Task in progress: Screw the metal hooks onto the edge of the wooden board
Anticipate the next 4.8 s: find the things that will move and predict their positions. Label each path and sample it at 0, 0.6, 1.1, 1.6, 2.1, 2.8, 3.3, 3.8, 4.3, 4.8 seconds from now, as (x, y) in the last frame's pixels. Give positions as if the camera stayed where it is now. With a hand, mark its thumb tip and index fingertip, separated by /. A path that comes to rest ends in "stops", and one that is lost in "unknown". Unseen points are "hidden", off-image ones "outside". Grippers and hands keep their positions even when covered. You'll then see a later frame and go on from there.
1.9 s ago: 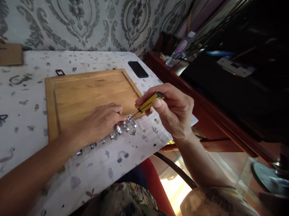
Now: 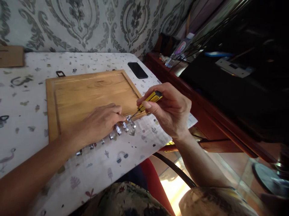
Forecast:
yellow and black screwdriver: (146, 104) (147, 104) (145, 103) (143, 103) (145, 103) (144, 101) (143, 100) (142, 96) (146, 100) (147, 98)
right hand: (139, 102)/(143, 99) (144, 103)/(141, 97) (145, 101)/(139, 93) (135, 102)/(139, 93) (147, 103)/(141, 96) (147, 97)/(139, 85) (139, 98)/(140, 93) (154, 64)/(142, 99) (164, 67)/(149, 98) (164, 60)/(147, 92)

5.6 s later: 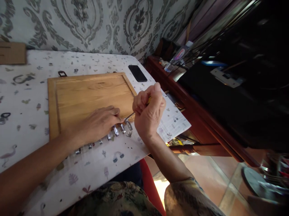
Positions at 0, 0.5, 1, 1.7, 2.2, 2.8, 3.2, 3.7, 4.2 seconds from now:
right hand: (160, 77)/(142, 102) (141, 95)/(136, 97) (145, 99)/(142, 91) (140, 102)/(139, 96) (138, 102)/(137, 96) (132, 101)/(138, 98) (135, 105)/(132, 96) (132, 107)/(134, 103) (131, 107)/(135, 104)

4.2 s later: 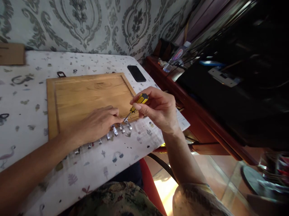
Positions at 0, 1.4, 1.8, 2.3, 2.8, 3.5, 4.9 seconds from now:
right hand: (129, 106)/(134, 103) (133, 107)/(134, 101) (132, 108)/(132, 99) (133, 107)/(131, 99) (135, 108)/(131, 98) (134, 107)/(134, 98) (135, 106)/(137, 102)

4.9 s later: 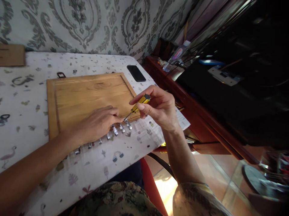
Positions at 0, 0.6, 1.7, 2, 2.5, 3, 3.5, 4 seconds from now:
yellow and black screwdriver: (138, 106) (138, 105) (142, 105) (149, 103) (143, 105) (140, 108) (141, 108) (138, 107)
right hand: (134, 106)/(137, 101) (133, 108)/(135, 101) (144, 99)/(140, 97) (153, 96)/(147, 90) (144, 100)/(139, 95) (137, 106)/(137, 103) (142, 105)/(139, 102) (134, 103)/(135, 102)

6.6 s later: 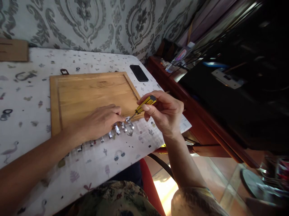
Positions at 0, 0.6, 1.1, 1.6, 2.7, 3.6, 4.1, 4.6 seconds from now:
yellow and black screwdriver: (143, 106) (144, 106) (144, 105) (142, 106) (143, 105) (146, 105) (145, 103) (148, 111)
right hand: (138, 106)/(139, 103) (141, 106)/(138, 106) (143, 105)/(138, 100) (134, 105)/(139, 106) (142, 104)/(137, 98) (155, 77)/(139, 106) (175, 65)/(146, 98) (157, 76)/(149, 109)

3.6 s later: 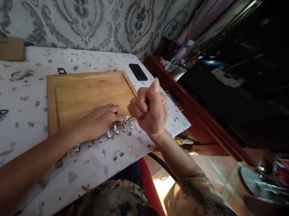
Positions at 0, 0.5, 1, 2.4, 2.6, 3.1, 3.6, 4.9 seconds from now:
yellow and black screwdriver: (144, 105) (143, 103) (146, 111) hidden (142, 125) (142, 125) (142, 125) (146, 105)
left hand: (122, 121)/(123, 125) (117, 121)/(120, 127) (116, 120)/(120, 126) (121, 121)/(119, 128) (117, 121)/(118, 129) (119, 122)/(119, 128) (119, 122)/(118, 128) (117, 121)/(118, 127)
right hand: (153, 76)/(137, 106) (173, 64)/(144, 98) (155, 75)/(147, 108) (128, 111)/(141, 119) (129, 122)/(135, 124) (130, 124)/(130, 128) (130, 122)/(132, 127) (175, 66)/(157, 104)

